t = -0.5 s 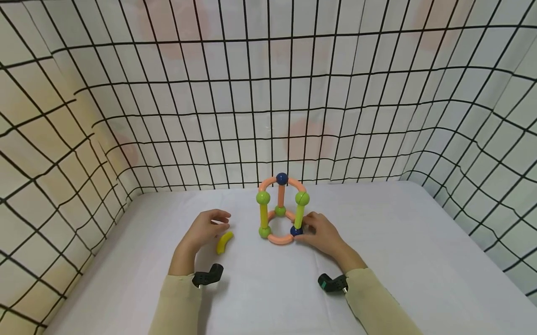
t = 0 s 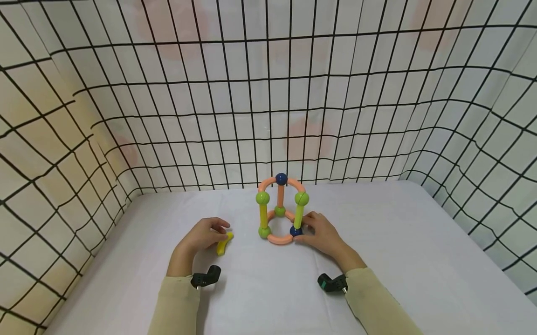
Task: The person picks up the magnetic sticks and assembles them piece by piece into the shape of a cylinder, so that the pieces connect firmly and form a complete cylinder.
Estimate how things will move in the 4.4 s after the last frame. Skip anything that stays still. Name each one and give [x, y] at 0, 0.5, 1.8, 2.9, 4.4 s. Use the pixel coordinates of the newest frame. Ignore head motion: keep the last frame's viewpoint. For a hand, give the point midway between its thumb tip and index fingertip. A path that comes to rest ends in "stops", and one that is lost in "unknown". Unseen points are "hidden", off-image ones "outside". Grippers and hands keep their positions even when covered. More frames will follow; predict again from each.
curved yellow magnetic stick: [223, 243] [224, 243] [238, 230] [260, 222] [275, 210]
left hand: [232, 232] [234, 235] [244, 224] [262, 215] [275, 207]

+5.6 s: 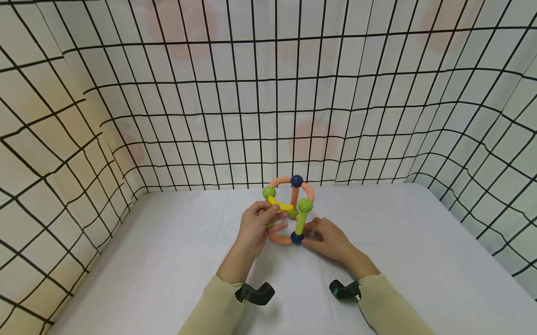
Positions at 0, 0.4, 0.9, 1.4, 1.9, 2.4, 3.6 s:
left hand: [280, 205] [280, 205] [280, 204] [281, 204] [269, 204] [269, 209] unknown

